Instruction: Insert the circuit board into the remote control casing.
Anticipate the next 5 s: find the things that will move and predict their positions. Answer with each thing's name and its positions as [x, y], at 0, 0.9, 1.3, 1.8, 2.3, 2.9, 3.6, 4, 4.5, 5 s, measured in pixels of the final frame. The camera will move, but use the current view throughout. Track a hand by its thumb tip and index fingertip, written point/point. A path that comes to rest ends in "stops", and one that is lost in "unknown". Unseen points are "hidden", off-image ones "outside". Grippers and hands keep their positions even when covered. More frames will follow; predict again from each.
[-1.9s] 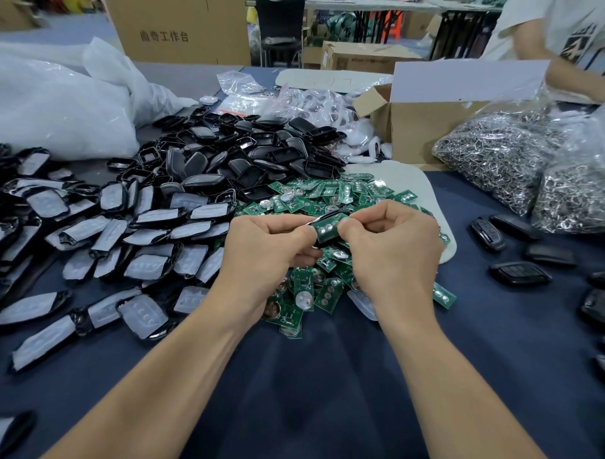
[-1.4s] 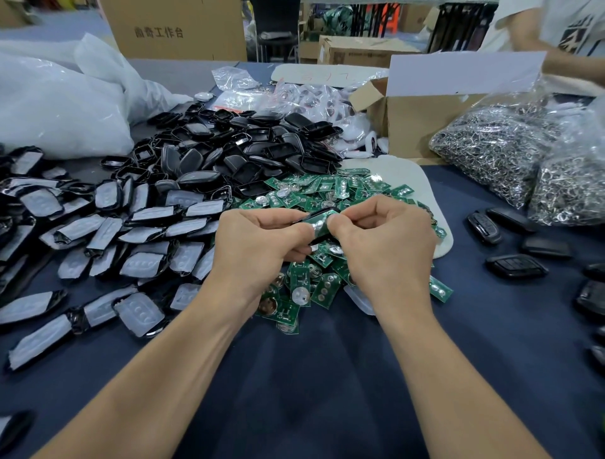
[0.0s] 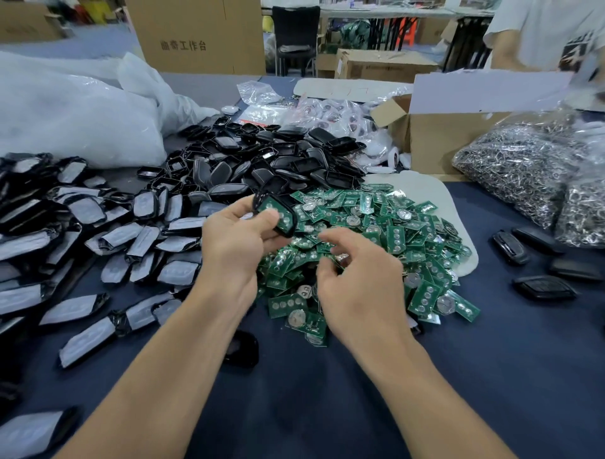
green circuit board: [277, 214] [203, 197] [266, 204] [311, 237] [284, 248] [292, 248] [301, 248] [318, 241] [316, 246] [321, 244]
black remote back casing: [275, 213] [200, 196] [264, 202] [309, 235] [290, 244] [285, 226] [302, 247] [318, 240] [316, 246] [320, 243]
black remote front casing with white button pad: hidden [234, 247] [331, 247] [338, 243] [340, 241] [336, 232] [362, 233] [363, 232] [361, 230] [364, 224]
left hand: [274, 214]/[274, 206] [203, 195]/[191, 179] [263, 203]/[260, 170] [307, 237]/[315, 237] [293, 241]/[304, 237] [327, 242]/[300, 236] [302, 215]/[310, 232] [325, 239]/[327, 223] [316, 251]/[337, 227] [316, 243]/[331, 224]
right hand: [323, 258]/[314, 232] [251, 252]/[243, 251] [352, 253]/[353, 246] [363, 241]/[361, 235] [365, 237]/[363, 222] [363, 231]/[383, 235] [364, 226]/[378, 226] [365, 229]/[366, 218] [360, 230]/[362, 217] [361, 228]/[371, 212]

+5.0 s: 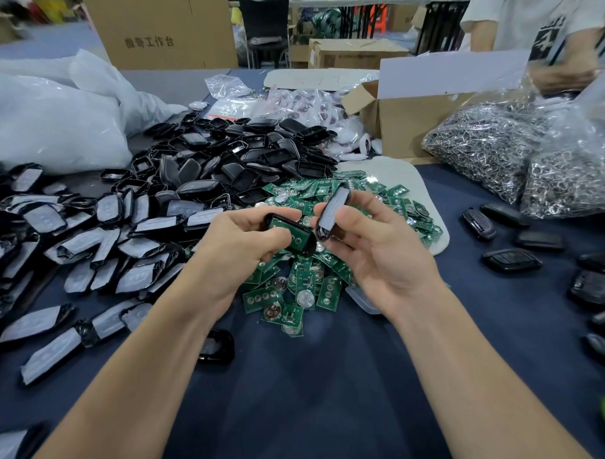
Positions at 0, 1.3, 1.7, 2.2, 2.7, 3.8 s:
black remote back casing: [291, 234] [286, 230] [290, 231] [308, 232] [320, 227] [316, 227]
black remote front casing with white button pad: [332, 211] [309, 231] [305, 229] [315, 230] [324, 225] [320, 225]
left hand: [287, 235]/[300, 214] [293, 222]/[281, 207] [300, 225]/[301, 211] [296, 223]/[312, 210] [303, 245]/[327, 219] [309, 237]/[310, 204]
right hand: [329, 216]/[338, 199] [307, 230]/[312, 218] [294, 238]/[306, 223] [300, 230]/[316, 224] [311, 236]/[322, 223] [313, 239]/[314, 204]

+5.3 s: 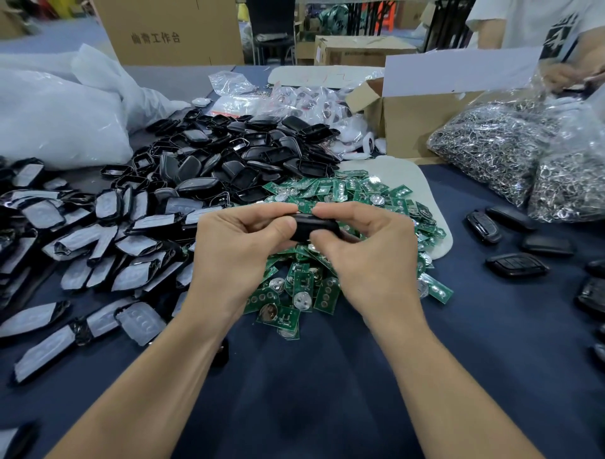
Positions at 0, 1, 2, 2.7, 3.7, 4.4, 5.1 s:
black remote back casing: [312, 229] [322, 227] [327, 231] [327, 230] [313, 228] [302, 227] [307, 222]
black remote front casing with white button pad: [313, 224] [322, 223] [327, 228] [327, 226] [314, 225] [302, 224] [307, 219]
left hand: [294, 219]/[300, 204] [301, 226]/[308, 209] [310, 225]/[319, 208] [311, 237]/[312, 209] [310, 234]/[306, 181] [318, 230]/[321, 211] [311, 226]/[320, 203]
right hand: [315, 233]/[312, 209] [324, 232]/[325, 214] [315, 242]/[318, 225] [321, 239]/[320, 214] [318, 235]/[307, 217] [316, 234]/[321, 218] [323, 236]/[325, 212]

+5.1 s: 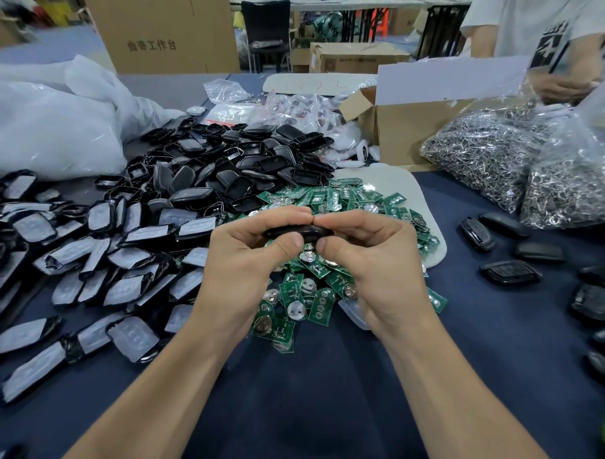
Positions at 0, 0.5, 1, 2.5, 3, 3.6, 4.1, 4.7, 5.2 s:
black remote back casing: [298, 234] [290, 237] [286, 243] [289, 238] [294, 235] [291, 243] [293, 241] [304, 222] [313, 231]
black remote front casing with white button pad: [298, 231] [290, 233] [286, 240] [289, 234] [294, 231] [291, 240] [292, 238] [307, 220] [313, 227]
left hand: [302, 238]/[311, 215] [297, 246]/[299, 216] [304, 255]/[304, 231] [298, 243]/[302, 224] [302, 234]/[305, 218] [305, 243]/[307, 235] [308, 239]/[311, 227] [305, 239]/[304, 203] [303, 237]/[303, 220]
right hand: [315, 247]/[316, 224] [306, 249]/[306, 232] [303, 251]/[307, 235] [306, 253]/[308, 230] [308, 248]/[317, 227] [309, 243]/[311, 241] [312, 239]/[316, 243] [299, 245]/[293, 240] [290, 251]/[281, 243]

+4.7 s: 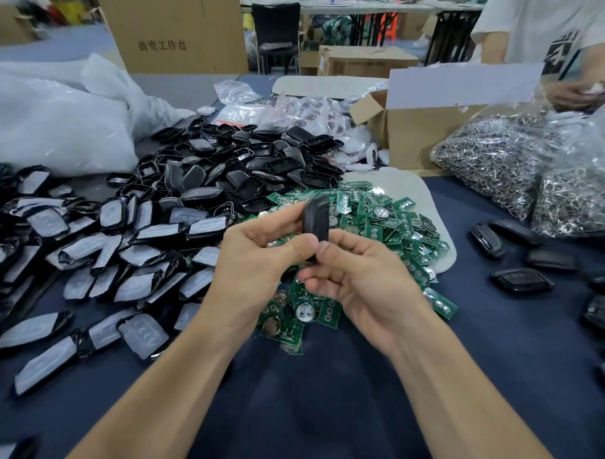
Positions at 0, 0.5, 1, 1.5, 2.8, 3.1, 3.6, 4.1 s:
black remote back casing: [316, 223] [324, 232] [318, 235] [316, 237] [318, 233] hidden hidden hidden
black remote front casing with white button pad: [319, 221] [325, 228] [318, 232] [316, 234] [319, 230] hidden hidden hidden
black remote front casing with white button pad: [208, 226] [208, 226] [208, 226] [208, 226] [208, 226] [208, 226] [230, 225] [249, 224]
left hand: [316, 241]/[316, 204] [314, 238]/[315, 221] [312, 243]/[305, 207] [311, 244]/[313, 220] [315, 242]/[301, 203] [274, 215]/[245, 177] [235, 226]/[225, 204] [256, 201]/[253, 184]
right hand: [310, 247]/[305, 241] [301, 252]/[292, 244] [328, 247]/[327, 239] [319, 241]/[320, 223] [328, 249]/[328, 233] [490, 198]/[465, 177] [338, 253]/[328, 238] [321, 228]/[310, 236]

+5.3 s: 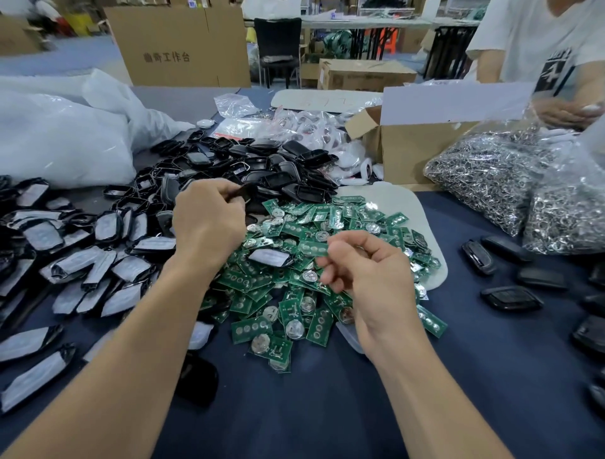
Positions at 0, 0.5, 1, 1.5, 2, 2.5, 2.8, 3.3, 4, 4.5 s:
green circuit board: [315, 249] [321, 252] [329, 244] [332, 252] [336, 247] [329, 241] [313, 259] [318, 264] [308, 261] [313, 257]
black remote back casing: [243, 192] [293, 263] [299, 251] [303, 248] [309, 259] [315, 268] [312, 267] [312, 261] stops
left hand: [239, 198]/[250, 193] [290, 293]/[311, 240] [300, 274]/[299, 236] [302, 270]/[298, 239] [301, 274]/[307, 245] [302, 272]/[314, 258] [311, 278]/[324, 259] [314, 268]/[318, 249] [309, 263]/[316, 243] [309, 263]/[313, 243]
right hand: [326, 249]/[327, 246] [326, 262]/[323, 247] [339, 247]/[344, 243] [335, 264]/[338, 239] [333, 251]/[339, 242] [341, 242]/[342, 233] [320, 255]/[325, 243] [330, 247]/[330, 253] [326, 239]/[331, 245] [332, 256]/[325, 241]

